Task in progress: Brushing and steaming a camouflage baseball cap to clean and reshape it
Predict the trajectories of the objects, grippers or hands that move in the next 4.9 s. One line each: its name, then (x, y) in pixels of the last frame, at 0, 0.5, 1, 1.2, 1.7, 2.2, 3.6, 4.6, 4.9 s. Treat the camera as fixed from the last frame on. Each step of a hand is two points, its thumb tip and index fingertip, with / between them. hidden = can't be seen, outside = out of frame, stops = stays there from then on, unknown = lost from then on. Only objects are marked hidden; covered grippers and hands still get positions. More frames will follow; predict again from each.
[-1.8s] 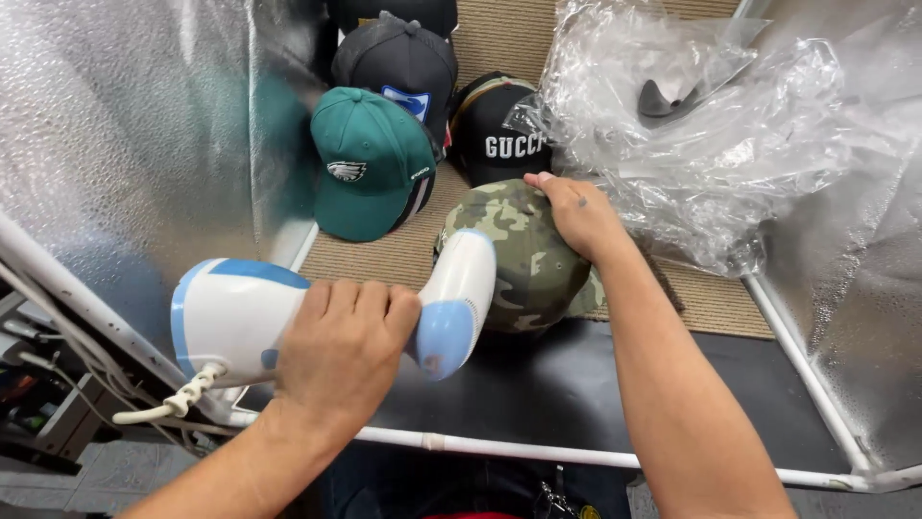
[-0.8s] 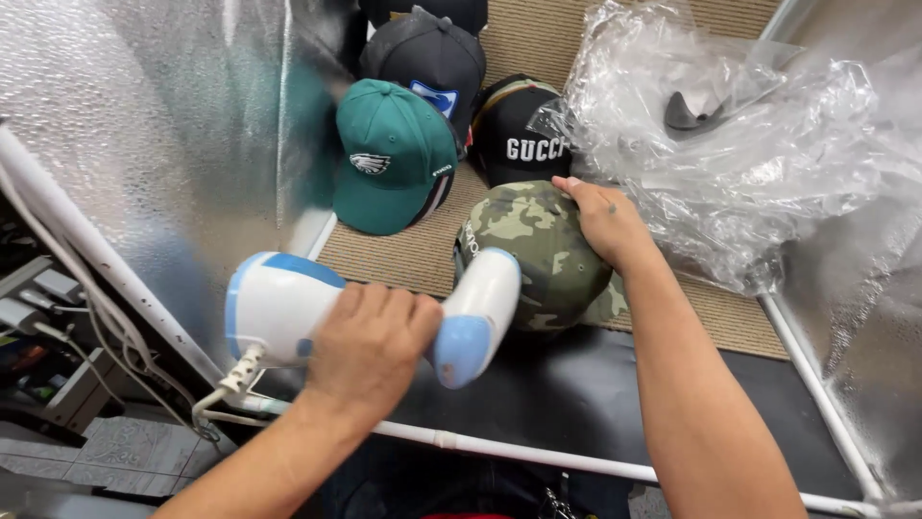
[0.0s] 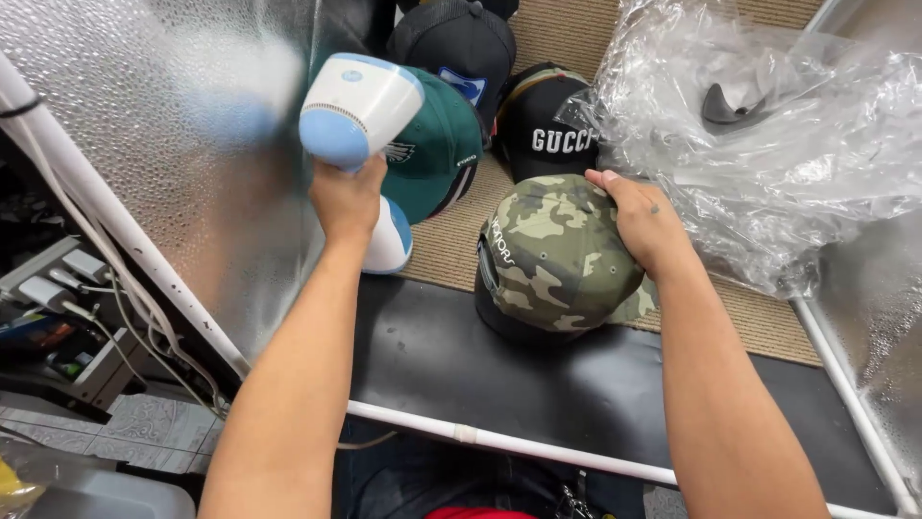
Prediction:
camouflage baseball cap: (565, 254) (569, 251) (569, 251) (569, 251) (570, 250) (575, 233) (555, 309) (561, 298) (560, 302)
wooden bristle brush: (704, 299) (704, 299) (715, 281) (750, 283) (683, 236) (553, 305) (682, 258) (643, 224) (626, 209)
left hand: (377, 152)/(340, 146) (403, 161)/(344, 155) (496, 306)/(466, 272) (527, 329)/(498, 289) (531, 303)/(485, 247) (491, 300)/(486, 244) (509, 237)/(481, 205) (572, 272)/(520, 210) (565, 291)/(514, 215)
right hand: (609, 176)/(587, 174) (682, 241)/(681, 234) (695, 274)/(753, 235) (733, 278)/(793, 220) (693, 293)/(741, 299) (597, 342)/(566, 292) (698, 292)/(699, 251) (644, 261)/(643, 218) (638, 246)/(643, 199)

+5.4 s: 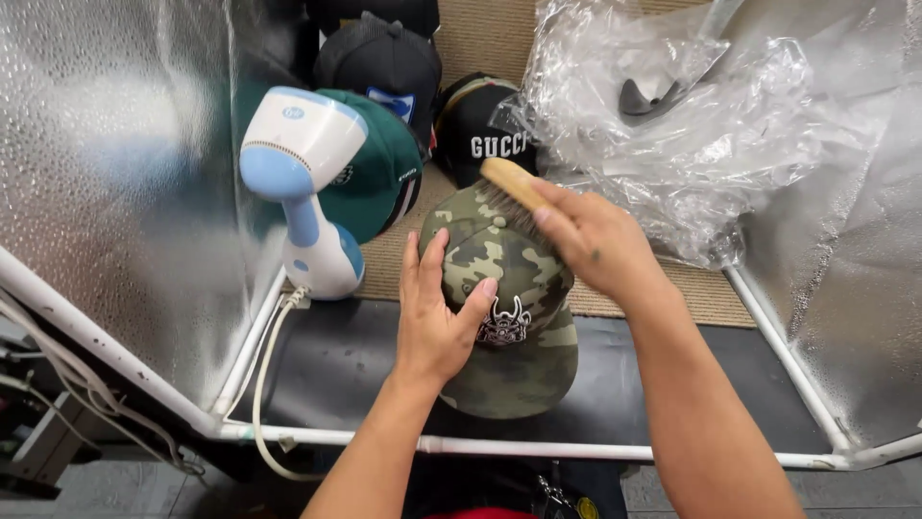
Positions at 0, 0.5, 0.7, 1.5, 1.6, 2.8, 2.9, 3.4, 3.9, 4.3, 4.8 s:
camouflage baseball cap: (501, 300) (497, 300) (495, 301) (500, 301) (498, 299) (494, 299) (495, 301) (493, 300) (496, 301) (491, 312) (492, 318)
wooden bristle brush: (524, 198) (547, 184) (502, 189) (595, 265) (582, 279) (576, 262) (568, 226) (587, 260) (569, 215) (514, 220) (561, 227)
left hand: (490, 281)/(440, 226) (486, 277)/(437, 223) (487, 279)/(437, 226) (488, 280)/(440, 227) (486, 276)/(439, 224) (480, 271)/(436, 221) (483, 275)/(438, 223) (482, 273)/(438, 222) (483, 277)/(439, 225) (492, 249)/(478, 198) (550, 228)/(546, 207)
right hand: (542, 210)/(535, 183) (551, 206)/(556, 180) (526, 217)/(515, 187) (615, 285)/(627, 244) (593, 302)/(601, 267) (567, 258)/(564, 256) (581, 224)/(579, 224) (612, 283)/(611, 243) (578, 212)/(584, 220) (520, 240)/(521, 200) (507, 251)/(548, 214)

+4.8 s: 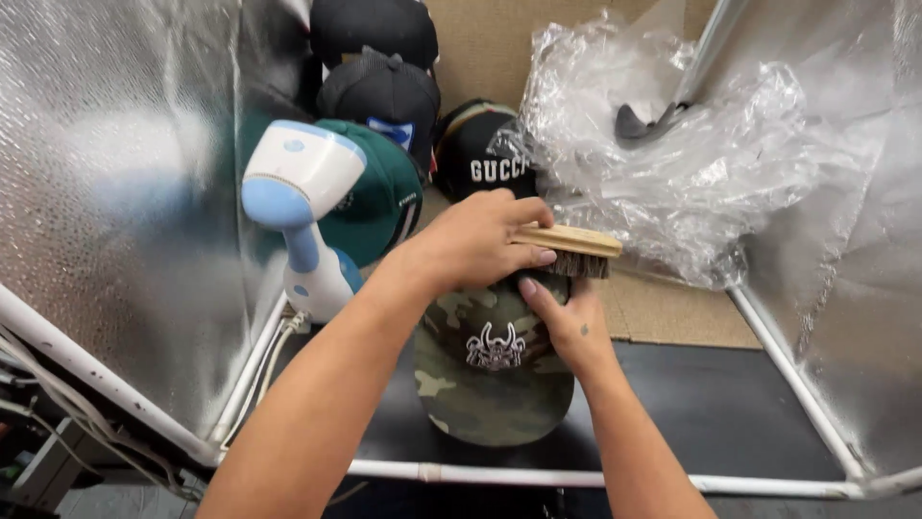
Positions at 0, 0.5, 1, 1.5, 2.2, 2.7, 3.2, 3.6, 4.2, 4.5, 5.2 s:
camouflage baseball cap: (494, 340) (493, 326) (495, 329) (492, 323) (496, 321) (492, 332) (492, 324) (494, 311) (495, 321) (494, 330) (492, 334)
wooden bristle brush: (562, 248) (486, 189) (494, 237) (405, 286) (408, 307) (507, 229) (486, 183) (459, 198) (429, 215) (482, 219) (436, 328)
left hand: (551, 250)/(546, 228) (475, 201)/(459, 195) (494, 270)/(500, 228) (406, 289)/(390, 270) (412, 320)/(395, 303) (505, 258)/(498, 232) (490, 206)/(475, 197) (442, 209)/(426, 208) (441, 214)/(429, 219) (462, 245)/(455, 223) (425, 384)/(427, 335)
right hand: (508, 273)/(549, 234) (516, 274)/(554, 247) (525, 272)/(552, 233) (522, 274)/(550, 238) (521, 272)/(549, 234) (526, 276)/(550, 241) (528, 275)/(558, 244) (531, 273)/(563, 245) (536, 274)/(565, 246) (530, 275)/(559, 248) (506, 356)/(526, 282)

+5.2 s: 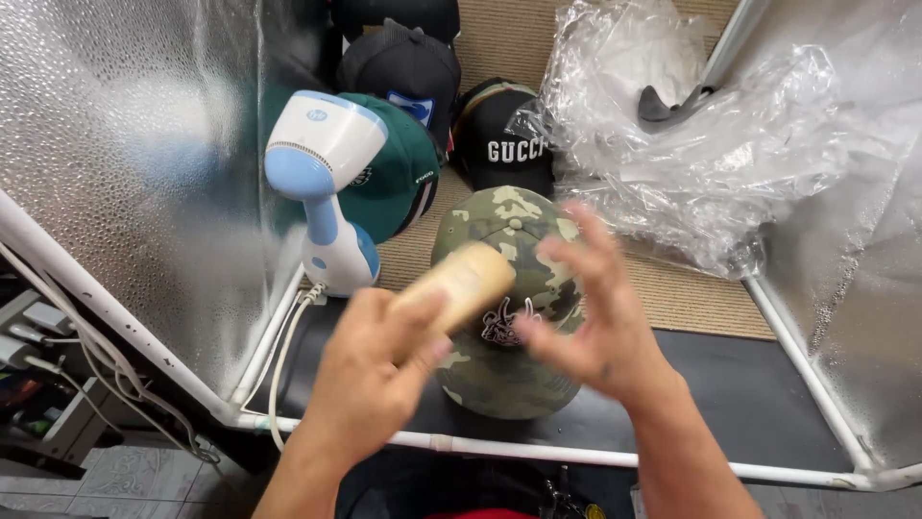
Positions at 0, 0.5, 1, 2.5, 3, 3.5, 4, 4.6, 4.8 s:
wooden bristle brush: (452, 294) (477, 341) (437, 278) (580, 230) (639, 315) (514, 338) (630, 313) (569, 220) (614, 266)
left hand: (440, 348)/(444, 301) (459, 365)/(433, 324) (457, 368)/(440, 347) (448, 368)/(447, 350) (441, 362)/(442, 343) (448, 366)/(451, 350) (443, 368)/(447, 354) stops
right hand: (520, 323)/(544, 249) (489, 370)/(463, 344) (445, 290)/(434, 274) (568, 204)/(561, 217) (640, 339)/(660, 317) (526, 384)/(539, 357) (634, 350)/(651, 328) (581, 234)/(585, 221) (614, 250)/(623, 265)

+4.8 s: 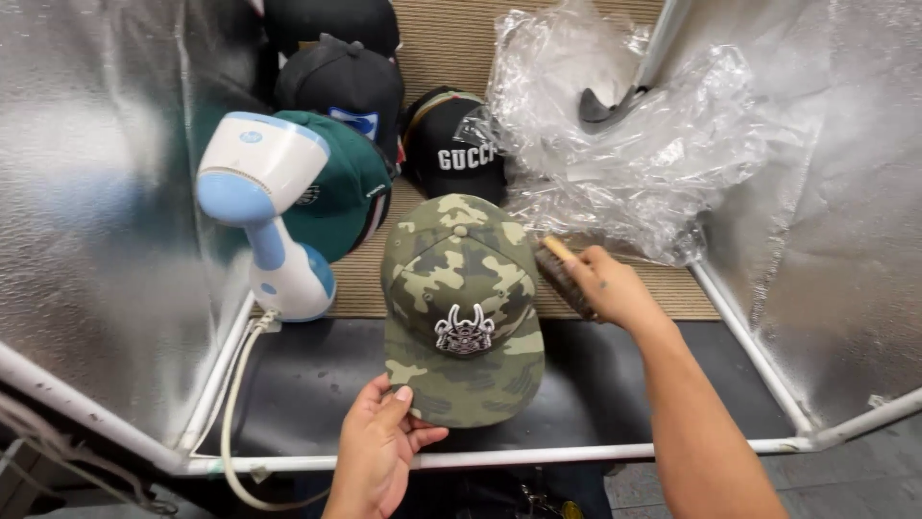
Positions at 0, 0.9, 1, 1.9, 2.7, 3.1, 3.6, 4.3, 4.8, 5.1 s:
camouflage baseball cap: (461, 310) (462, 308) (463, 307) (461, 311) (459, 301) (461, 303) (458, 304) (467, 210) (480, 274) (469, 330)
wooden bristle brush: (569, 277) (632, 304) stops
left hand: (405, 388)/(408, 376) (408, 255)/(377, 262) (409, 251)/(379, 260) (417, 207)/(392, 240) (424, 221)/(403, 199) (426, 220)/(410, 194) (399, 275)/(367, 258) (428, 161)/(401, 163) (428, 232)/(389, 228) (469, 294)/(457, 257)
right hand: (570, 260)/(580, 274) (519, 248)/(518, 259) (515, 244)/(516, 254) (499, 219)/(498, 243) (492, 223)/(486, 212) (487, 220)/(488, 189) (502, 238)/(516, 204) (494, 135)/(516, 152) (527, 174)/(515, 194) (500, 227)/(489, 252)

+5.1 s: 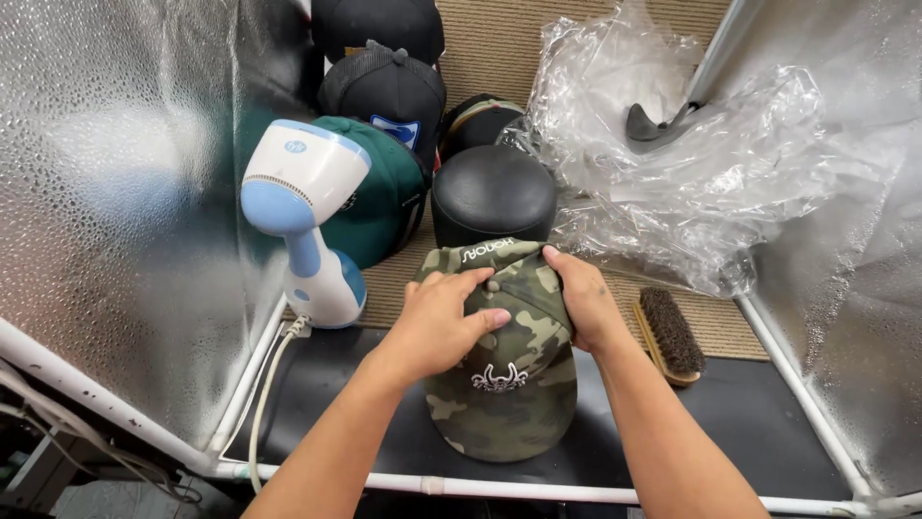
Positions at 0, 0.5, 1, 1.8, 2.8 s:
camouflage baseball cap: (500, 349) (486, 382) (487, 383) (509, 356) (501, 154)
left hand: (502, 313)/(490, 271) (497, 303)/(495, 305) (453, 310)/(449, 312) (408, 280)/(409, 278) (444, 146)/(429, 131)
right hand: (538, 245)/(525, 268) (509, 347)/(497, 302) (543, 348)/(538, 337) (575, 319)/(548, 308) (575, 157)/(572, 140)

